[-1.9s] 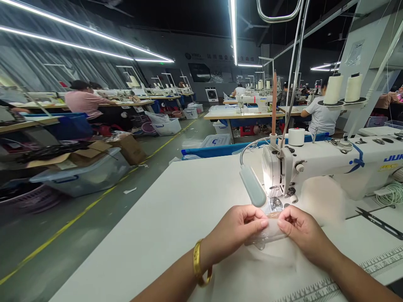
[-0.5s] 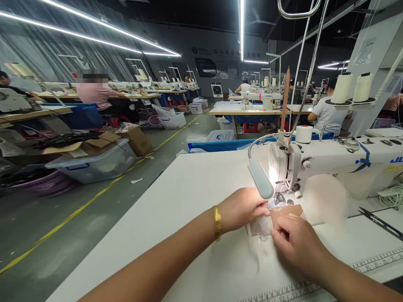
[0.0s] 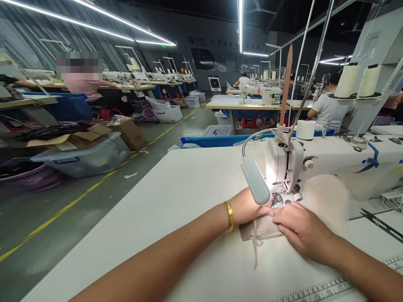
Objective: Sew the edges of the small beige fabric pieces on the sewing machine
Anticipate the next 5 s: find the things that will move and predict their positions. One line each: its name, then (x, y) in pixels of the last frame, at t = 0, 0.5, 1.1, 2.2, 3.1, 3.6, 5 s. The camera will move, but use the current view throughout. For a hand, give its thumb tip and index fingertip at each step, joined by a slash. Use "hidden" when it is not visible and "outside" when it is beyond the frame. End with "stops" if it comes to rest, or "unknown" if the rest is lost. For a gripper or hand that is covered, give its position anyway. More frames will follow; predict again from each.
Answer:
sheer beige fabric piece: (264, 226) (274, 225) (270, 225) (272, 224) (271, 224) (271, 221) (270, 215)
left hand: (275, 214)/(265, 212) (270, 224)/(264, 226) (269, 225)/(269, 226) (270, 227)/(278, 221) (269, 223)/(276, 219) (272, 223)/(273, 215) (268, 214)/(270, 209)
right hand: (284, 223)/(274, 225) (291, 223)/(285, 232) (295, 237)/(276, 242) (295, 236)/(281, 243) (294, 235)/(277, 238) (292, 232)/(276, 235) (286, 230)/(271, 226)

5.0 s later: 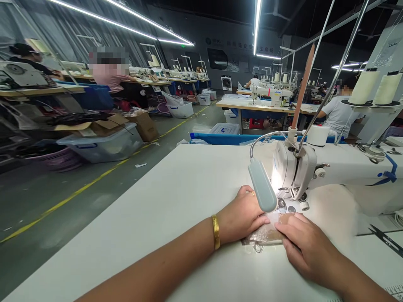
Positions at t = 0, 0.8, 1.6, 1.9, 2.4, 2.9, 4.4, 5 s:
sheer beige fabric piece: (273, 221) (276, 219) (275, 212) (276, 210) (268, 206) hidden hidden hidden
sheer beige fabric piece: hidden hidden hidden hidden hidden (301, 228) (276, 245) (277, 252)
right hand: (288, 239)/(273, 233) (290, 228)/(280, 228) (288, 225)/(277, 219) (292, 218)/(283, 205) (327, 261)/(314, 247) outside/(299, 297) (310, 237)/(301, 231) (302, 265)/(294, 269)

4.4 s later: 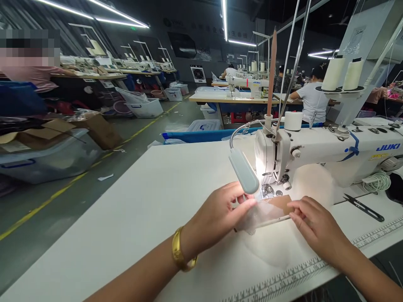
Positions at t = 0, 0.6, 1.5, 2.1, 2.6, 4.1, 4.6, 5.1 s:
sheer beige fabric piece: (263, 225) (266, 231) (271, 234) (268, 219) (267, 236) (262, 222) stops
left hand: (254, 201)/(249, 212) (257, 213)/(254, 220) (260, 228)/(251, 236) (259, 224)/(254, 231) (270, 241)/(257, 248) (261, 211)/(253, 218) stops
right hand: (294, 213)/(287, 210) (289, 237)/(282, 242) (286, 216)/(294, 231) (284, 241)/(275, 248) (280, 238)/(272, 232) (266, 216)/(269, 216) stops

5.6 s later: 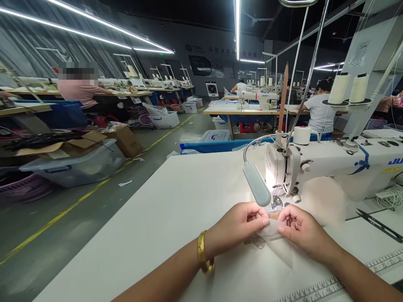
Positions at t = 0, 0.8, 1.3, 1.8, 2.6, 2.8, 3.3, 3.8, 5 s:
sheer beige fabric piece: (273, 234) (274, 233) (273, 232) (274, 232) (265, 233) (264, 232) (270, 228) (270, 222) (273, 217)
left hand: (271, 223)/(262, 230) (271, 221)/(263, 229) (271, 220)/(264, 228) (271, 220)/(262, 227) (275, 219)/(264, 215) (274, 218)/(263, 214) (266, 213)/(265, 220) (273, 216)/(271, 216) (273, 214)/(271, 211)
right hand: (278, 227)/(281, 227) (279, 226)/(283, 227) (278, 226)/(281, 227) (280, 222)/(283, 227) (283, 233)/(291, 238) (284, 226)/(278, 232) (289, 231)/(281, 238) (290, 230)/(280, 238) (289, 226)/(279, 232)

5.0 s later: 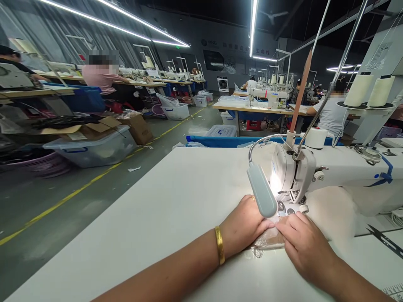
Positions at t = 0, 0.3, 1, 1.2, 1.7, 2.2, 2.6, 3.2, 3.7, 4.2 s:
sheer beige fabric piece: (275, 223) (273, 223) (276, 220) (275, 219) (275, 219) (276, 218) (277, 218) (276, 216) (275, 216) (275, 213)
left hand: (275, 221)/(273, 217) (272, 221)/(272, 223) (274, 224)/(272, 229) (276, 224)/(272, 227) (276, 226)/(271, 230) (276, 224)/(274, 229) (275, 221)/(273, 228) (271, 221)/(274, 231) (270, 221)/(271, 234) (269, 213)/(266, 227)
right hand: (292, 236)/(280, 240) (291, 233)/(276, 232) (291, 231)/(278, 231) (289, 239)/(273, 238) (291, 239)/(275, 239) (291, 235)/(281, 240) (292, 229)/(279, 230) (292, 227)/(277, 222) (293, 230)/(276, 226) (291, 225)/(278, 219)

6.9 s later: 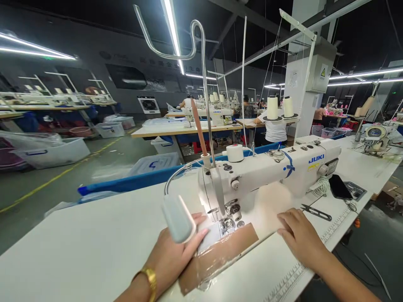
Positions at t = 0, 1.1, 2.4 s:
sheer beige fabric piece: hidden (270, 215) (204, 280)
left hand: (202, 229)/(206, 219) (271, 227)/(260, 224) outside
right hand: (284, 227)/(279, 225) (279, 235)/(276, 240) (226, 280)/(182, 277)

